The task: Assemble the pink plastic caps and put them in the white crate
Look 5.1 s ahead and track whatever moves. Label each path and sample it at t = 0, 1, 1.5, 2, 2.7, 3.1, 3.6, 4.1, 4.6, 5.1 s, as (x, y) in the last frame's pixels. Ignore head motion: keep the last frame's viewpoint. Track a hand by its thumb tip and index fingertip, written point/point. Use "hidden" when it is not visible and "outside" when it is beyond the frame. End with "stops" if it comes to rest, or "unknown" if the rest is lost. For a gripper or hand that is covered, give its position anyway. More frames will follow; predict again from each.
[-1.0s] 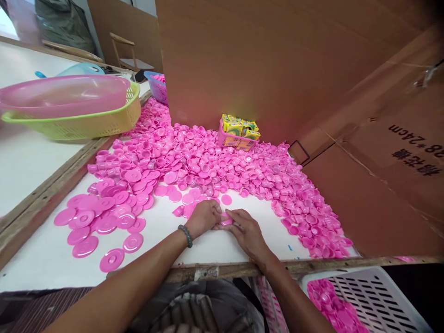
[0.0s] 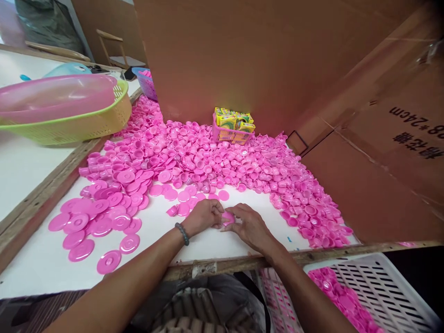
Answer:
left hand: (228, 221)/(222, 214) (232, 224)/(224, 215) (232, 224)/(225, 216) (217, 204)/(215, 203) (223, 212)/(223, 200) (223, 211)/(222, 196) (220, 211)/(224, 199) (227, 206)/(222, 203) stops
right hand: (224, 225)/(226, 219) (224, 233)/(228, 221) (224, 233)/(225, 226) (312, 249)/(310, 242) (240, 193)/(237, 198) (230, 208)/(224, 214) (227, 210)/(222, 210) (227, 211)/(224, 203) (224, 214)/(222, 205) (224, 215)/(223, 206)

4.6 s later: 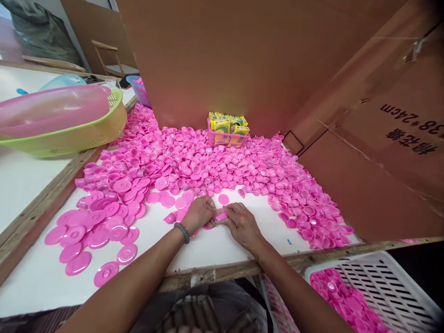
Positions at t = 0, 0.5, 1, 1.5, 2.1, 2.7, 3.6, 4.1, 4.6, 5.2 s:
pink plastic cap: hidden hidden hidden (209, 227) (209, 227) (209, 227) (209, 227) (209, 227) (209, 227) (222, 218)
left hand: (227, 211)/(216, 210) (226, 214)/(217, 208) (229, 215)/(218, 208) (228, 216)/(218, 212) (227, 213)/(217, 211) (227, 212)/(217, 209) (229, 218)/(219, 213) (228, 216)/(218, 213) (228, 213)/(218, 212) (223, 222)/(223, 215)
right hand: (222, 219)/(220, 210) (222, 220)/(221, 210) (221, 219)/(221, 211) (224, 219)/(220, 210) (222, 221)/(222, 209) (224, 223)/(223, 211) (221, 224)/(220, 212) (222, 224)/(221, 210) (227, 219)/(227, 216) (288, 220)/(279, 210)

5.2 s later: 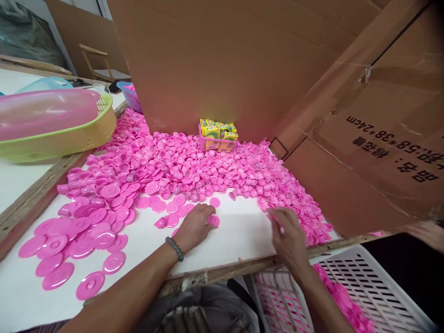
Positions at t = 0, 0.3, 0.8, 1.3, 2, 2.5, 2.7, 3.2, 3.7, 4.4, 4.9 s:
left hand: (215, 225)/(215, 218) (216, 223)/(215, 210) (212, 221)/(217, 209) (214, 219)/(216, 206) (214, 219)/(216, 210) (217, 214)/(210, 210) (218, 214)/(209, 210) (217, 213)/(210, 213) (219, 220)/(210, 216) (218, 218)/(210, 218) (221, 226)/(210, 221)
right hand: (275, 220)/(267, 211) (235, 197)/(231, 197) (235, 208)/(228, 203) (222, 215)/(215, 217) (222, 216)/(214, 216) (214, 224)/(210, 211) (213, 222)/(211, 211) (214, 225)/(211, 212) (212, 228)/(210, 217) (213, 230)/(212, 218) (214, 231)/(213, 222)

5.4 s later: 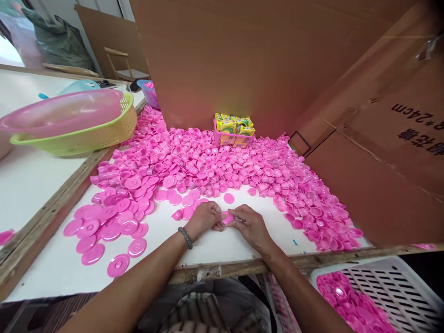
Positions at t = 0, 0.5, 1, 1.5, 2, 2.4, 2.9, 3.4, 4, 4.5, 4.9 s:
pink plastic cap: (229, 198) (229, 198) (229, 198) (229, 198) (229, 198) (229, 198) (227, 198) (225, 199) (222, 202) (225, 211) (225, 212)
left hand: (232, 216)/(222, 215) (231, 210)/(221, 209) (229, 210)/(225, 210) (226, 213)/(222, 209) (181, 217)/(177, 216) (212, 203)/(211, 207) (223, 207)/(221, 209) (219, 209)/(218, 210) (222, 215)/(220, 215) (228, 206)/(220, 207) (228, 207)/(219, 208)

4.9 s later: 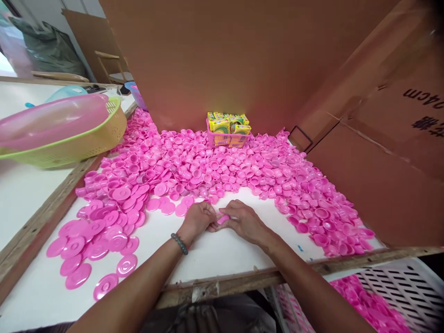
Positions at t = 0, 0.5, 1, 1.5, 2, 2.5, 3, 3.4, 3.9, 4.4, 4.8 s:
pink plastic cap: (223, 219) (226, 223) (226, 228) (228, 228) (233, 235) hidden hidden hidden hidden hidden hidden
pink plastic cap: hidden hidden hidden hidden hidden (196, 209) (221, 214) (225, 215) (234, 208) (234, 212) (234, 215)
left hand: (225, 214)/(216, 216) (228, 222)/(219, 219) (229, 227)/(220, 223) (227, 228)/(221, 222) (231, 234)/(224, 230) (198, 212)/(190, 208) (216, 219)/(213, 210) (225, 220)/(222, 216) (227, 214)/(230, 211) (231, 207)/(233, 208) (231, 210)/(232, 208)
right hand: (221, 222)/(221, 219) (221, 230)/(230, 225) (226, 232)/(225, 231) (225, 231)/(226, 232) (230, 237)/(232, 236) unknown

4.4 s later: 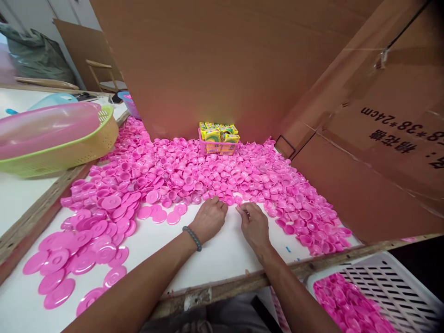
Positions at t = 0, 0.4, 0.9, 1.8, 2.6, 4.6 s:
pink plastic cap: (225, 217) (225, 220) (220, 220) (221, 222) (222, 227) hidden
left hand: (222, 212)/(224, 213) (222, 215)/(224, 214) (220, 224)/(222, 208) (225, 218)/(217, 218) (224, 221)/(218, 221) (215, 212)/(208, 207)
right hand: (241, 208)/(239, 214) (238, 211)/(235, 214) (230, 224)/(224, 229) (222, 226)/(219, 215) (220, 232)/(219, 219) (324, 267)/(320, 260)

